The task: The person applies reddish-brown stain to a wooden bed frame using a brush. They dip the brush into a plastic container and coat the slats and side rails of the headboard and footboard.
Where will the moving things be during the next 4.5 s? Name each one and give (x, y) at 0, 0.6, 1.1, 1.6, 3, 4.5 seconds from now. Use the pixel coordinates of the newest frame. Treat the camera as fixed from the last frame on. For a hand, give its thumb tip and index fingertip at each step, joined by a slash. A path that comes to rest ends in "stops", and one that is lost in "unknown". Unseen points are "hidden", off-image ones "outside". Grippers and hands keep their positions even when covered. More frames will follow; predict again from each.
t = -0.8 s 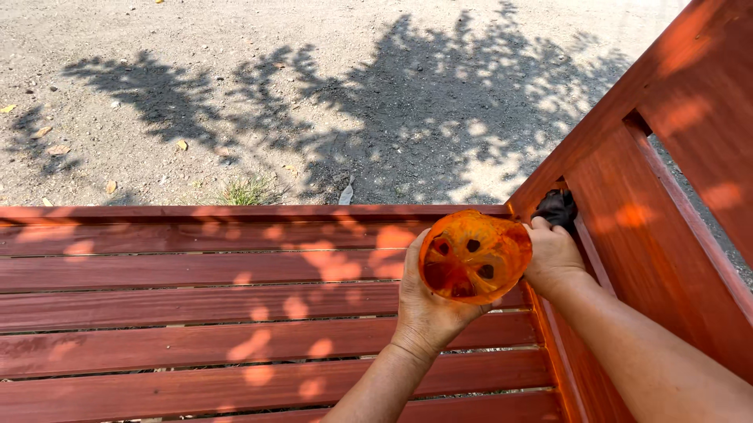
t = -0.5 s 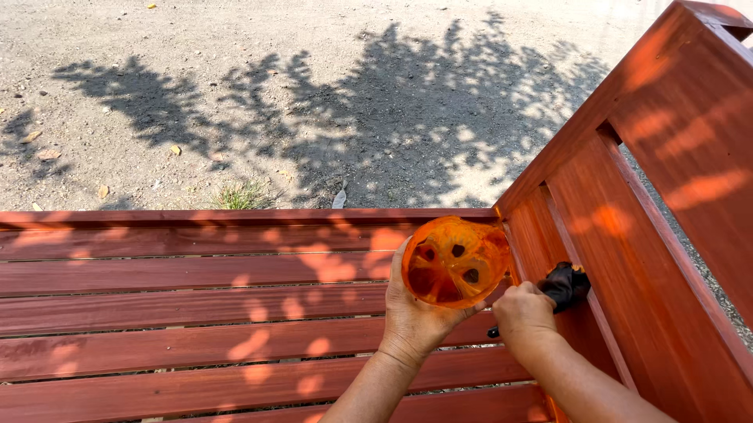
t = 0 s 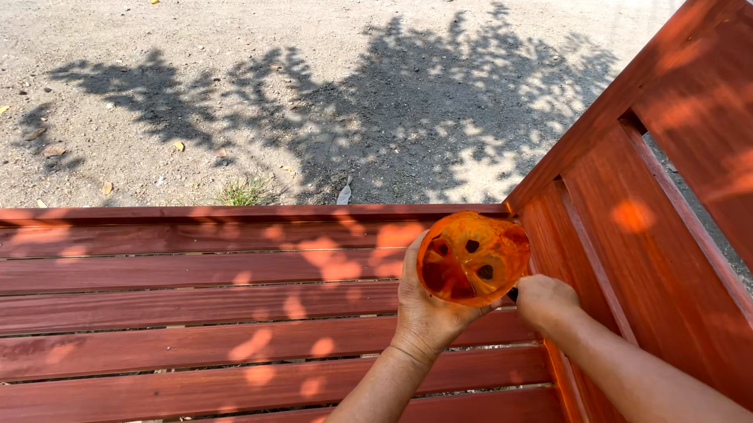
orange-stained plastic cup: (473, 258) (473, 263) (477, 272) (459, 278) outside outside
black and yellow cloth-wrapped brush: (529, 296) (532, 207) (542, 344) (515, 236) outside outside
left hand: (452, 266)/(449, 231) (421, 247)/(457, 238) (422, 251)/(461, 243) (409, 261)/(444, 253) outside outside
right hand: (529, 309)/(520, 299) (515, 240)/(512, 233) (514, 359)/(513, 353) (497, 246)/(493, 245) outside outside

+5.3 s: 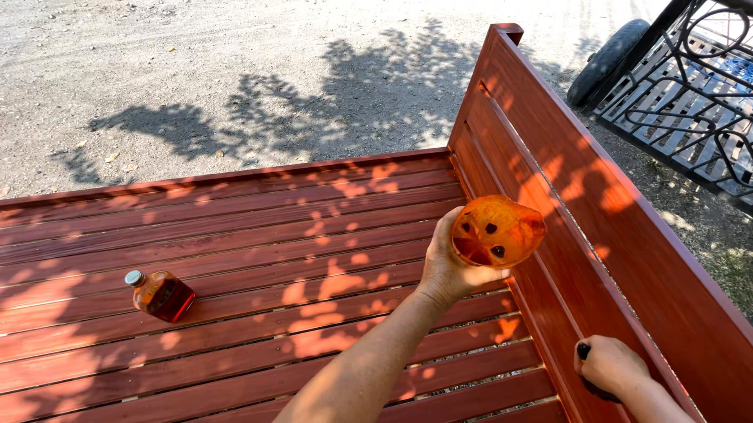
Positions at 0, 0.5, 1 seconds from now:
orange-stained plastic cup: (495, 233) (447, 250) (358, 253)
black and yellow cloth-wrapped brush: (592, 370) (564, 228) (420, 216)
left hand: (513, 270)/(471, 209) (460, 277)/(424, 232) (380, 274)/(330, 235)
right hand: (583, 357)/(583, 366) (557, 237)/(554, 227) (426, 227)/(412, 216)

